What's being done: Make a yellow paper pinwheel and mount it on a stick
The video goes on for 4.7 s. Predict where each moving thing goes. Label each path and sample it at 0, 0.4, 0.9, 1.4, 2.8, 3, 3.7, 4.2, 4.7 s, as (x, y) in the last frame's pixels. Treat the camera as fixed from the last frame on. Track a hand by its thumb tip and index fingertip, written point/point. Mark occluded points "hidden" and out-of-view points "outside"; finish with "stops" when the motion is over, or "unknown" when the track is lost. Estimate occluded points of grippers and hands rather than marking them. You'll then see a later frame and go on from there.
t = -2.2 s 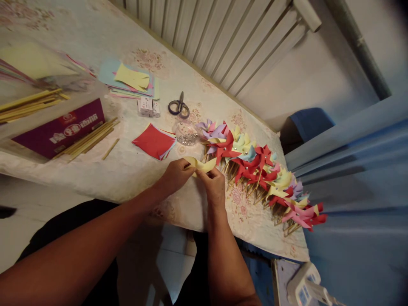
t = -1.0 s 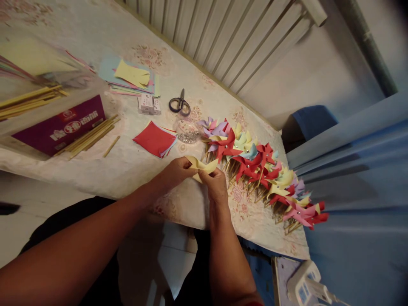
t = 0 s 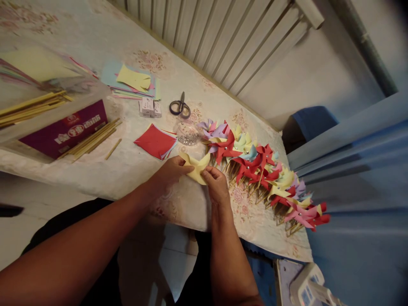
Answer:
yellow paper pinwheel: (196, 167) (192, 162) (188, 159) (189, 160) (196, 173) (196, 176) (194, 180) (194, 179) (196, 174)
left hand: (197, 170)/(196, 166) (192, 164)/(192, 163) (189, 161)/(188, 159) (190, 161)/(187, 163) unknown
right hand: (201, 171)/(200, 171) (214, 165)/(207, 169) (215, 166)/(212, 164) (192, 174)/(195, 167) (206, 179)/(209, 168) (203, 183)/(202, 176) (198, 186)/(198, 190) (197, 185)/(196, 183) (209, 173)/(209, 169)

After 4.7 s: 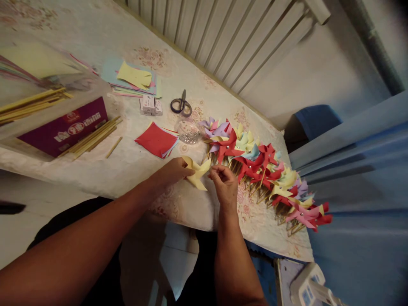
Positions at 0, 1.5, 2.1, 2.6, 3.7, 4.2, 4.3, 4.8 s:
yellow paper pinwheel: (198, 173) (199, 170) (199, 171) (201, 175) (201, 174) (206, 165) (206, 165) (202, 166)
left hand: (195, 174)/(194, 172) (199, 174)/(200, 170) (198, 174)/(199, 171) (197, 177)/(200, 174) (201, 176)/(198, 175) (207, 174)/(207, 172) (207, 173)/(206, 170) (201, 168)/(201, 168)
right hand: (211, 172)/(211, 168) (201, 174)/(202, 172) (200, 174)/(202, 174) (207, 173)/(209, 164) (202, 176)/(200, 177) (205, 170)/(204, 168) (204, 170)/(203, 168) (208, 171)/(210, 166)

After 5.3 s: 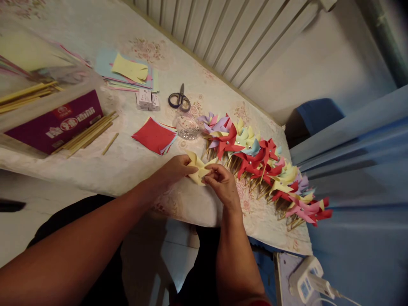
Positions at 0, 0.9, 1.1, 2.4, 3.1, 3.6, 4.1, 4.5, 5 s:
left hand: (198, 170)/(199, 169) (197, 176)/(198, 173) (197, 176)/(199, 173) (196, 178)/(195, 178) (203, 164)/(200, 170) (206, 171)/(203, 169) (200, 168)/(198, 168) (198, 172)/(198, 170) (196, 174)/(198, 172)
right hand: (204, 177)/(205, 169) (199, 179)/(198, 180) (199, 179)/(197, 179) (203, 176)/(204, 173) (203, 173)/(203, 174) (202, 169)/(202, 170) (216, 169)/(220, 161) (210, 174)/(212, 164) (201, 180)/(200, 178)

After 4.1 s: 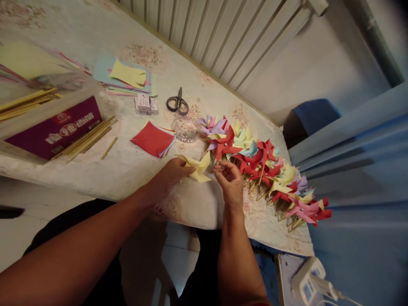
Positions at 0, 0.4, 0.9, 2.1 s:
left hand: (198, 170)/(197, 170) (196, 174)/(197, 172) (194, 177)/(196, 174) (189, 170)/(189, 169)
right hand: (215, 171)/(218, 163) (209, 176)/(210, 166) (200, 182)/(199, 180) (208, 179)/(207, 178)

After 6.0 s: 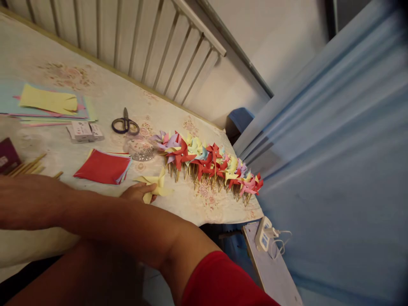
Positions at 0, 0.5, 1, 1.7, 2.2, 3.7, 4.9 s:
yellow paper pinwheel: hidden hidden (156, 181) (161, 178) (159, 179) (164, 178) (166, 184)
wooden stick: hidden hidden (168, 196) (187, 177) (184, 182) (183, 182) (173, 185)

